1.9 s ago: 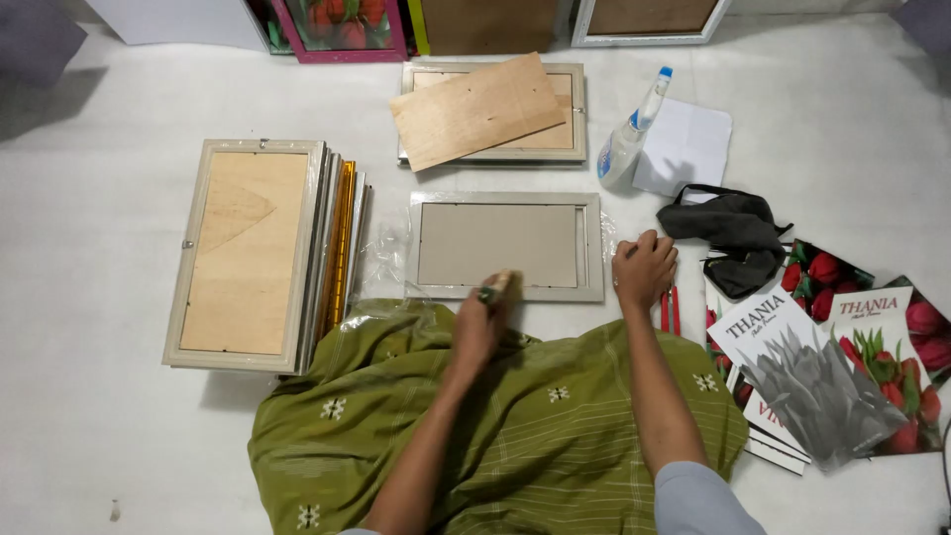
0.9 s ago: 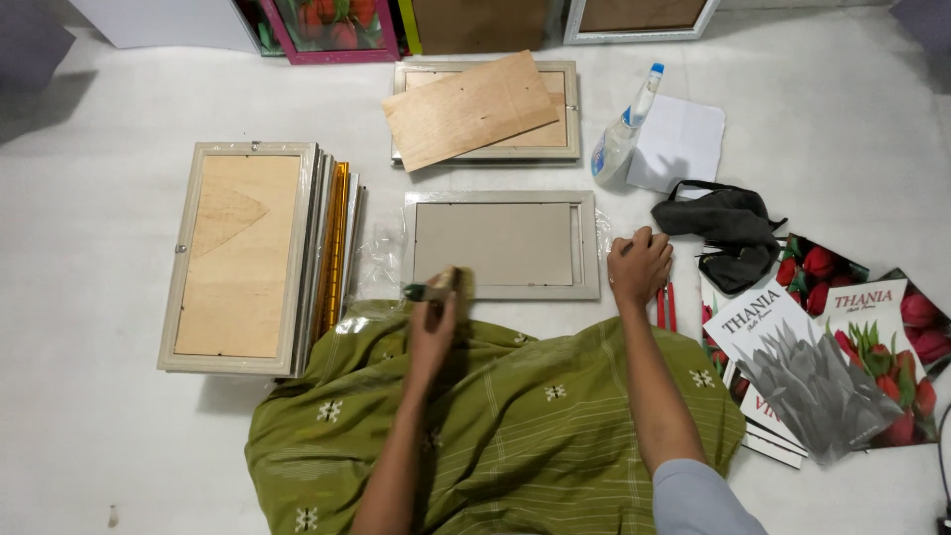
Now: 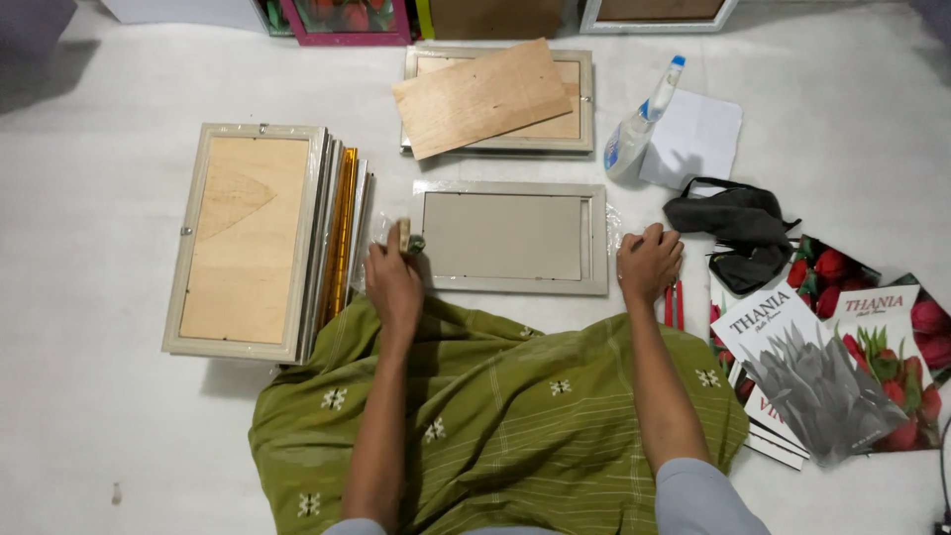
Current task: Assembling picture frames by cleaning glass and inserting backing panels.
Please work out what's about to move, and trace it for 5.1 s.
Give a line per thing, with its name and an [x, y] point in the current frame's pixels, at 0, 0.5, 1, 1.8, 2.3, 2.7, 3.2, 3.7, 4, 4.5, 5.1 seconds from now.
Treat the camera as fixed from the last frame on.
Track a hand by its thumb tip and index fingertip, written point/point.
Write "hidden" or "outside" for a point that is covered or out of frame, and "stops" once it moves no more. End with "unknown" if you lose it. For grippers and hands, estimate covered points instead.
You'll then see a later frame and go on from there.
wide paintbrush with wooden handle: [407, 238] [375, 190] [425, 171] [585, 218] [572, 218] [475, 222] [597, 257] [588, 252] [691, 230] [687, 253] [687, 253]
left hand: [404, 264]/[398, 226] [399, 200]/[392, 188] [419, 196]/[422, 173] [579, 251]/[582, 205] [571, 246]/[575, 206] [463, 235]/[476, 232] [595, 288]/[596, 248] [607, 272]/[588, 252] [696, 234]/[682, 213] [591, 286]/[585, 261] [443, 303]/[433, 295]
right hand: [639, 239]/[646, 240] [642, 244]/[649, 245] [644, 249]/[651, 250] [644, 251]/[652, 250] [645, 252]/[652, 252] [647, 254]/[654, 253] [646, 257]/[656, 257] [644, 258]/[653, 257] [653, 284]/[654, 282] [643, 264]/[653, 262] [645, 256]/[647, 270]

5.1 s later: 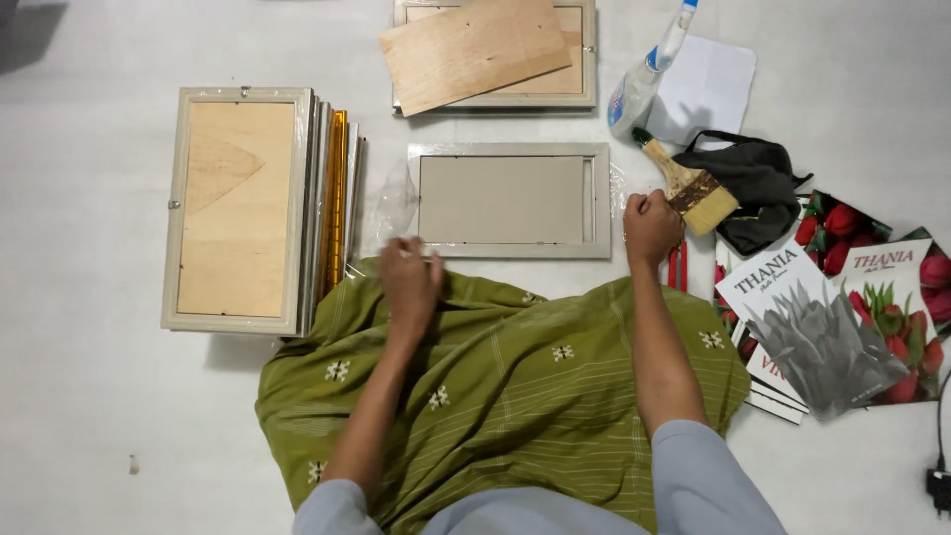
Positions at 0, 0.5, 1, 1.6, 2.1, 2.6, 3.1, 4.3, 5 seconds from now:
clear plastic film: [392, 208] [392, 208] [470, 157] [496, 198] [496, 198] [505, 200] [500, 195] [489, 195] [465, 199]
left hand: [433, 255]/[423, 248] [362, 262]/[356, 241] [489, 164]/[497, 98] [395, 213]/[397, 197] [389, 181]/[387, 197] stops
right hand: [643, 198]/[644, 213] [641, 202]/[643, 215] [642, 202]/[642, 221] [644, 203]/[637, 215] [547, 169]/[558, 166] [566, 201]/[570, 186] [553, 212]/[580, 204] [572, 166]/[571, 173] [477, 207]/[478, 178]

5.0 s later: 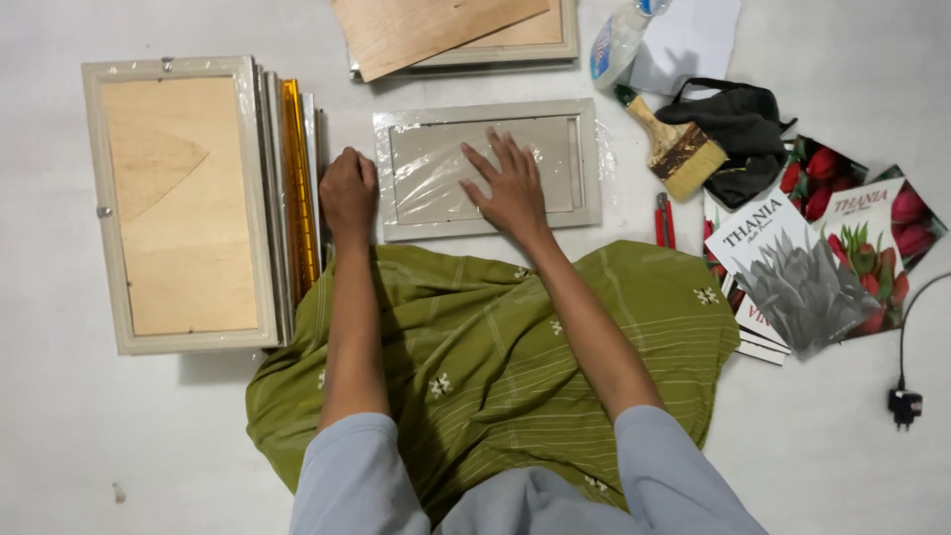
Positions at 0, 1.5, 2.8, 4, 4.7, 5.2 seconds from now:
plywood backing panel: [438, 27] outside [249, 201] [263, 191] stops
left hand: [360, 157]/[360, 173] [354, 162]/[357, 172] [150, 225]/[126, 206] [189, 211]/[165, 190] [189, 204]/[169, 186] [197, 204]/[176, 186]
right hand: [463, 180]/[461, 147] [574, 38]/[586, 46] [596, 181]/[605, 165] [586, 181]/[599, 176] stops

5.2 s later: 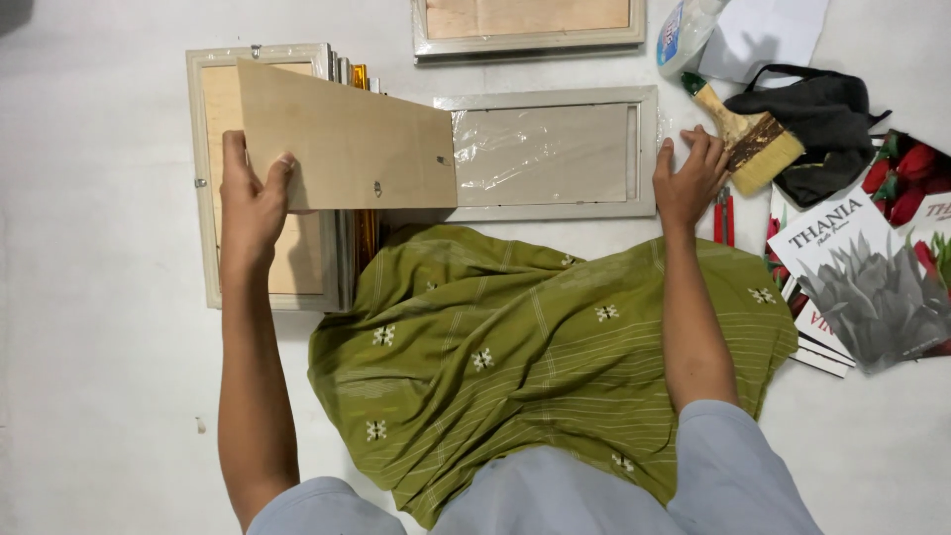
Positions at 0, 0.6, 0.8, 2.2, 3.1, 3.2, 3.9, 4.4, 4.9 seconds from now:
plywood backing panel: [349, 143] [367, 139] [395, 140] [505, 157] [541, 157] stops
left hand: [287, 155]/[270, 137] [307, 152]/[286, 130] [333, 150]/[311, 132] [430, 182]/[414, 169] [480, 177]/[445, 148] [482, 177]/[450, 149] [462, 185]/[422, 153] [507, 194]/[503, 143] [504, 188]/[505, 140]

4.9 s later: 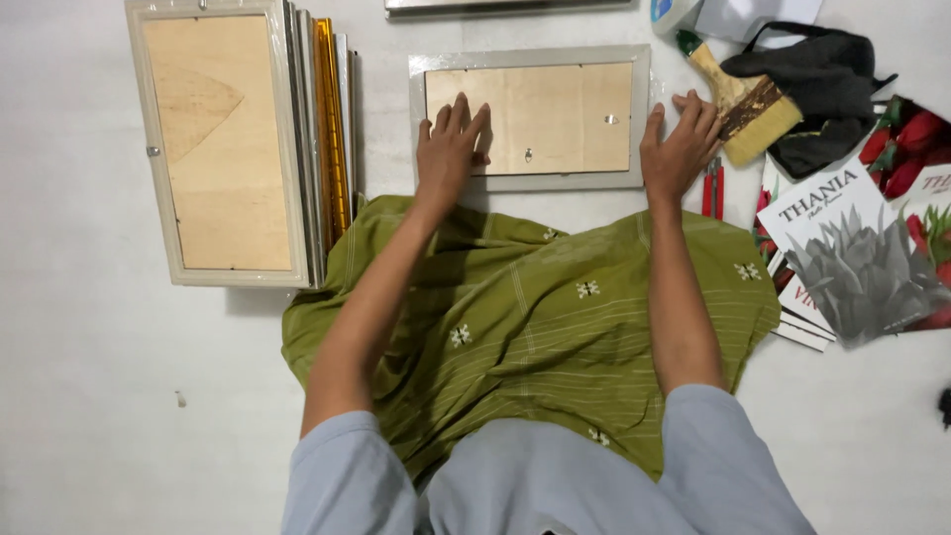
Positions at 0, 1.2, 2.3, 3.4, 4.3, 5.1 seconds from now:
left hand: [484, 156]/[485, 104] [444, 166]/[464, 145] [452, 154]/[465, 144] [473, 145]/[486, 96] [529, 139]/[507, 91] [402, 117]/[398, 139]
right hand: [658, 109]/[685, 92] [481, 211]/[482, 179] [504, 189]/[492, 159] [552, 131]/[564, 98] [567, 161]/[554, 134] [551, 170]/[551, 135]

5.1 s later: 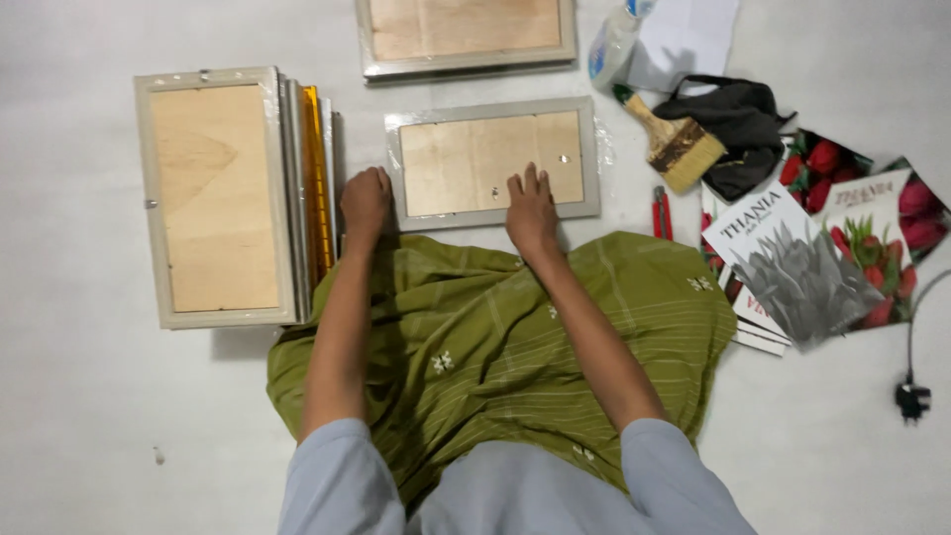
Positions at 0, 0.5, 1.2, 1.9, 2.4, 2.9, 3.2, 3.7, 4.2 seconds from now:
left hand: [380, 170]/[378, 190] [371, 163]/[376, 188] [366, 155]/[374, 179] stops
right hand: [515, 208]/[513, 179] [515, 209]/[515, 182] [508, 197]/[514, 176] [508, 195]/[514, 175] [510, 195]/[515, 176] [508, 194]/[515, 178] [508, 192]/[515, 174] [523, 215]/[527, 185] [594, 202]/[600, 193]

